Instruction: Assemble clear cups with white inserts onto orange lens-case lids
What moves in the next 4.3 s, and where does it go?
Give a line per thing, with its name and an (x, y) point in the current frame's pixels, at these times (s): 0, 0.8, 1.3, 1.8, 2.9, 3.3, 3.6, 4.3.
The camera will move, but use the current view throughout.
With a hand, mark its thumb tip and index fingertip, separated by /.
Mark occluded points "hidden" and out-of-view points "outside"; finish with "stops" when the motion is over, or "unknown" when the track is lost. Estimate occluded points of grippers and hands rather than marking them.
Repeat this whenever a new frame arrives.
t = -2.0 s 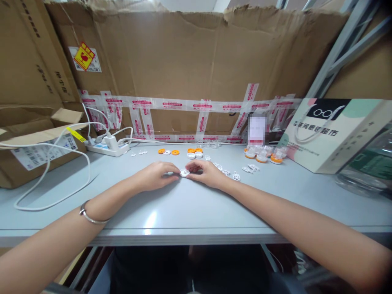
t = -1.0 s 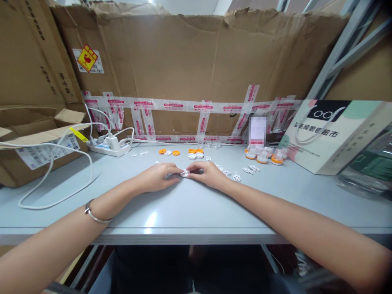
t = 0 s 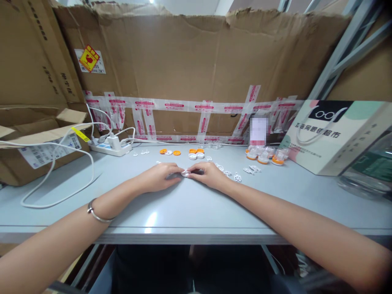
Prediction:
small white gear: hidden hidden hidden hidden (159, 172) (161, 168) (181, 170) (183, 171)
left hand: (180, 178)/(187, 175) (180, 178)/(188, 175) (180, 177)/(187, 178) (171, 161)/(178, 158) (158, 175)/(160, 175) (157, 171)/(161, 172) (179, 171)/(180, 173) (180, 172)/(183, 174)

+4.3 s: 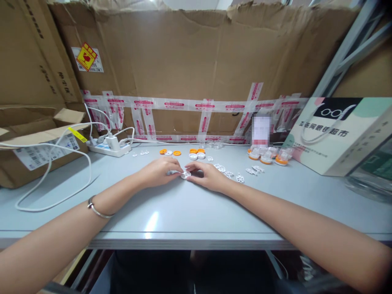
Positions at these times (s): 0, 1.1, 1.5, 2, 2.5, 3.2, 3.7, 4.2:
tiny white gear: hidden (158, 183) (159, 174) (184, 164) (189, 164) (189, 173) stops
left hand: (180, 174)/(184, 176) (158, 184)/(157, 177) (153, 177)/(156, 181) (184, 164)/(183, 164) (186, 178)/(183, 169) (186, 180)/(186, 174) stops
right hand: (187, 178)/(184, 170) (187, 178)/(185, 169) (192, 164)/(189, 162) (187, 168)/(186, 165) (194, 166)/(190, 166) (191, 173)/(191, 176) stops

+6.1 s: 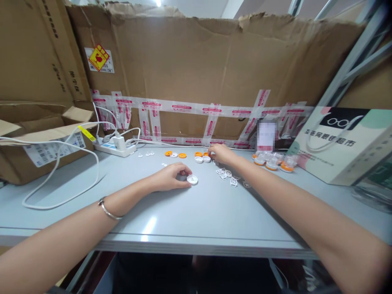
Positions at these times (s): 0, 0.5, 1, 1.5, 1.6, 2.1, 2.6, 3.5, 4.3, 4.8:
orange lens-case lid: (206, 154) (203, 154) (195, 165) (192, 172) (193, 173) (193, 175) (193, 175) (195, 177) stops
left hand: (191, 186)/(192, 177) (191, 163)/(192, 160) (190, 163)/(193, 161) (192, 172)/(192, 172) (193, 173)/(192, 173) (192, 177)/(192, 177) (193, 176)/(192, 178) (192, 177)/(193, 179) (189, 178)/(193, 185) (190, 179)/(193, 186)
right hand: (212, 157)/(209, 158) (207, 150)/(207, 155) (200, 161)/(199, 165) (195, 191)/(195, 171) (194, 188)/(195, 170) (194, 186)/(195, 170) (193, 186)/(195, 171) (192, 187)/(196, 170) (193, 187)/(197, 173) (195, 187)/(198, 175)

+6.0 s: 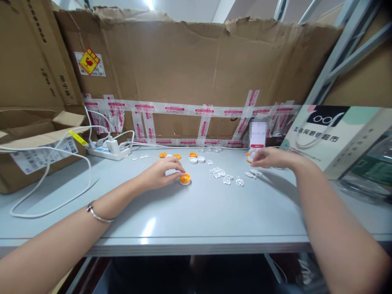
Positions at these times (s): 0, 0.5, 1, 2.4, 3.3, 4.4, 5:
white lens-holder stem: hidden (246, 171) (236, 179) (176, 149) (182, 153) (185, 157) (185, 158)
white lens basket cover: (209, 162) (209, 162) (209, 162) (209, 162) (205, 155) (188, 156) (187, 157)
left hand: (182, 174)/(185, 176) (182, 174)/(186, 176) (183, 173)/(187, 175) (178, 154)/(179, 148) (182, 159)/(184, 154) (183, 161)/(191, 153) (183, 162)/(191, 153)

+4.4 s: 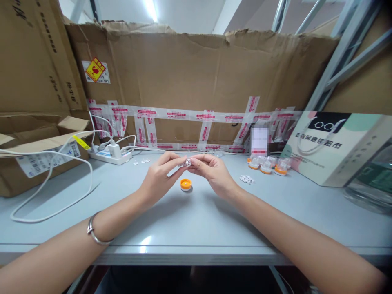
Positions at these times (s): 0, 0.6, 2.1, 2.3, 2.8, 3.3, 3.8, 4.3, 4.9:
white lens-holder stem: (186, 163) (185, 164) (187, 168) (187, 168) (186, 169) (182, 163) (181, 163) (190, 175) (188, 172)
white lens basket cover: (189, 163) (188, 164) (188, 168) (188, 168) (187, 169) (181, 163) (180, 163) (190, 175) (188, 173)
white lens basket cover: hidden hidden hidden hidden hidden (214, 172) (212, 162) (194, 165) (194, 166)
left hand: (184, 168)/(192, 160) (184, 168)/(192, 160) (186, 170)/(191, 164) (185, 171)/(191, 165) (189, 175)/(194, 164) (183, 171)/(188, 156) (183, 170)/(187, 157) (191, 183)/(200, 171) (192, 180)/(197, 171)
right hand: (192, 160)/(189, 160) (191, 162)/(189, 161) (189, 166)/(189, 165) (190, 165)/(187, 164) (190, 167)/(188, 165) (215, 176)/(215, 174) (210, 165)/(211, 164) (194, 171)/(194, 169) (193, 169)/(191, 165)

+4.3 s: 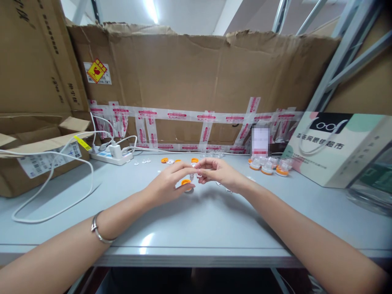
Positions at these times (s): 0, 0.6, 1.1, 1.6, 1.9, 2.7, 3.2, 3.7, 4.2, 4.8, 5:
white lens basket cover: (195, 166) (195, 167) (193, 163) (191, 169) (191, 169) (191, 170) (191, 170) (193, 168) (190, 177) stops
left hand: (192, 184)/(201, 172) (193, 181)/(198, 172) (191, 177)/(192, 157) (190, 178)/(193, 159) (190, 178)/(192, 158) (189, 177)/(194, 162) (190, 176)/(195, 164) (189, 176)/(191, 166) (188, 191)/(186, 184) stops
right hand: (195, 171)/(195, 170) (194, 170)/(192, 166) (196, 160)/(191, 161) (193, 167)/(189, 163) (193, 167)/(194, 168) (193, 168)/(189, 167) (190, 171)/(188, 170) (193, 167)/(191, 167) (186, 180)/(187, 177) (187, 181)/(187, 180) (188, 181)/(187, 181)

